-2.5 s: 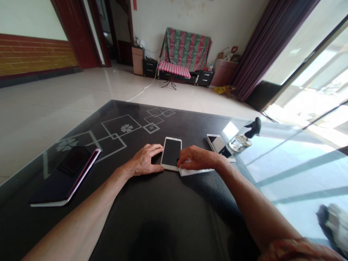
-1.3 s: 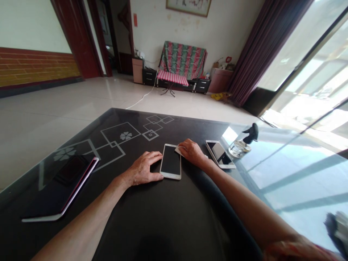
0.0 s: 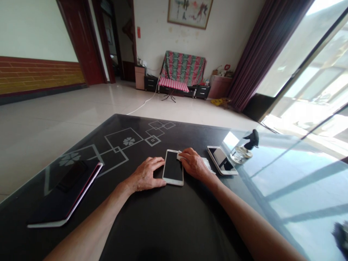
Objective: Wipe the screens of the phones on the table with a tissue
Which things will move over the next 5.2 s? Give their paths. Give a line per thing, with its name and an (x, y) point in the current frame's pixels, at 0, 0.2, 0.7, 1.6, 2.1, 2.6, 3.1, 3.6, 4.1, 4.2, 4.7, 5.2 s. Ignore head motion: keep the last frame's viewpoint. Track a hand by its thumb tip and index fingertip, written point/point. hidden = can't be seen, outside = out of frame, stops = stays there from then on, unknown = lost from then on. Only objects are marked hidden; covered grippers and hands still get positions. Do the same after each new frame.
white tissue: (198, 161) (198, 160) (195, 178) (196, 160) (191, 154) (195, 158) (192, 155) (192, 155) (193, 161) (193, 164) (194, 173) (196, 173)
right hand: (182, 158)/(178, 156) (182, 156)/(177, 155) (181, 167)/(178, 167) (181, 156)/(178, 155) (171, 152)/(167, 152) (176, 154)/(173, 153) (172, 155)/(167, 151) (171, 156)/(166, 154) (170, 162)/(164, 159) (170, 164)/(164, 161) (170, 172)/(164, 169) (171, 172)/(165, 170)

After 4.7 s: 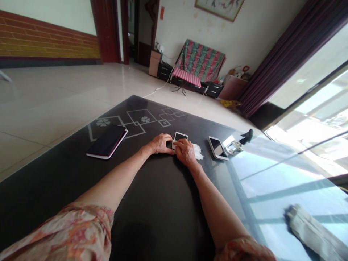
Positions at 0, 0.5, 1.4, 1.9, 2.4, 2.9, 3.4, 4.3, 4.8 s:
white tissue: (195, 151) (197, 151) (196, 153) (197, 154) (201, 156) (202, 155) (201, 155) (209, 156) (209, 156)
right hand: (177, 147)/(173, 144) (178, 147)/(173, 145) (177, 150)/(172, 149) (178, 154)/(173, 152) (182, 155)/(177, 153) (185, 156)/(181, 155) (183, 157)/(178, 156) (191, 155)/(187, 155) (191, 156)/(187, 155)

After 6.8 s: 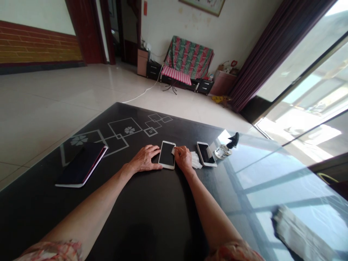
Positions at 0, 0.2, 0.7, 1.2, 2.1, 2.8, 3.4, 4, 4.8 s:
white tissue: (193, 159) (194, 163) (195, 168) (192, 156) (192, 158) (191, 157) (185, 149) (193, 155) (190, 152)
right hand: (177, 150)/(174, 148) (177, 156)/(173, 154) (176, 160)/(172, 158) (177, 147)/(173, 146) (176, 150)/(172, 148) (176, 149)/(172, 147) (167, 143)/(165, 143) (176, 147)/(173, 146) (172, 145)/(169, 144)

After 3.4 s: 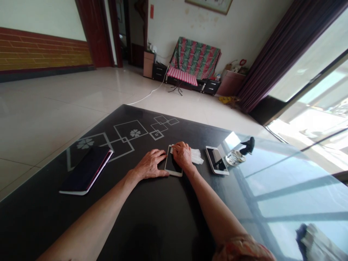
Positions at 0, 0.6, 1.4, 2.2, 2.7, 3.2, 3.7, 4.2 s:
white tissue: (194, 155) (202, 161) (199, 158) (194, 157) (195, 157) (197, 160) (199, 160) (202, 174)
right hand: (174, 148)/(171, 147) (183, 152)/(180, 151) (179, 150)/(176, 149) (176, 149)/(173, 148) (175, 149)/(173, 148) (179, 151)/(176, 149) (183, 151)/(180, 149) (182, 166)/(178, 163)

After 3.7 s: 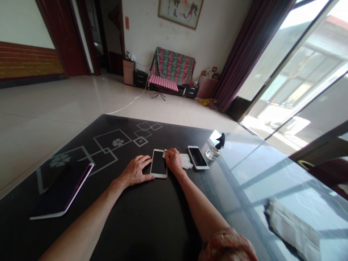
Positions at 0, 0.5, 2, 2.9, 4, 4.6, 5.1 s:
white tissue: (183, 159) (186, 172) (181, 170) (176, 163) (172, 154) (172, 156) (171, 160)
right hand: (167, 154)/(164, 152) (167, 168)/(163, 166) (161, 169)/(156, 167) (157, 161)/(153, 160) (154, 152)/(151, 151) (153, 156)/(150, 157) (154, 163)/(149, 161)

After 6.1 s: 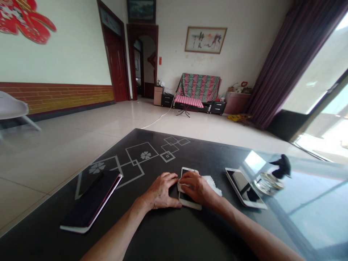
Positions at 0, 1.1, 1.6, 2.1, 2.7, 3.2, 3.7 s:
white tissue: (207, 185) (198, 189) (205, 180) (201, 191) (192, 186) (206, 187) (202, 181)
right hand: (183, 185)/(179, 185) (184, 193)/(178, 191) (190, 175)/(187, 176) (183, 191)/(181, 194) (190, 182)/(186, 180) (184, 191)/(177, 189) (186, 176)/(182, 175)

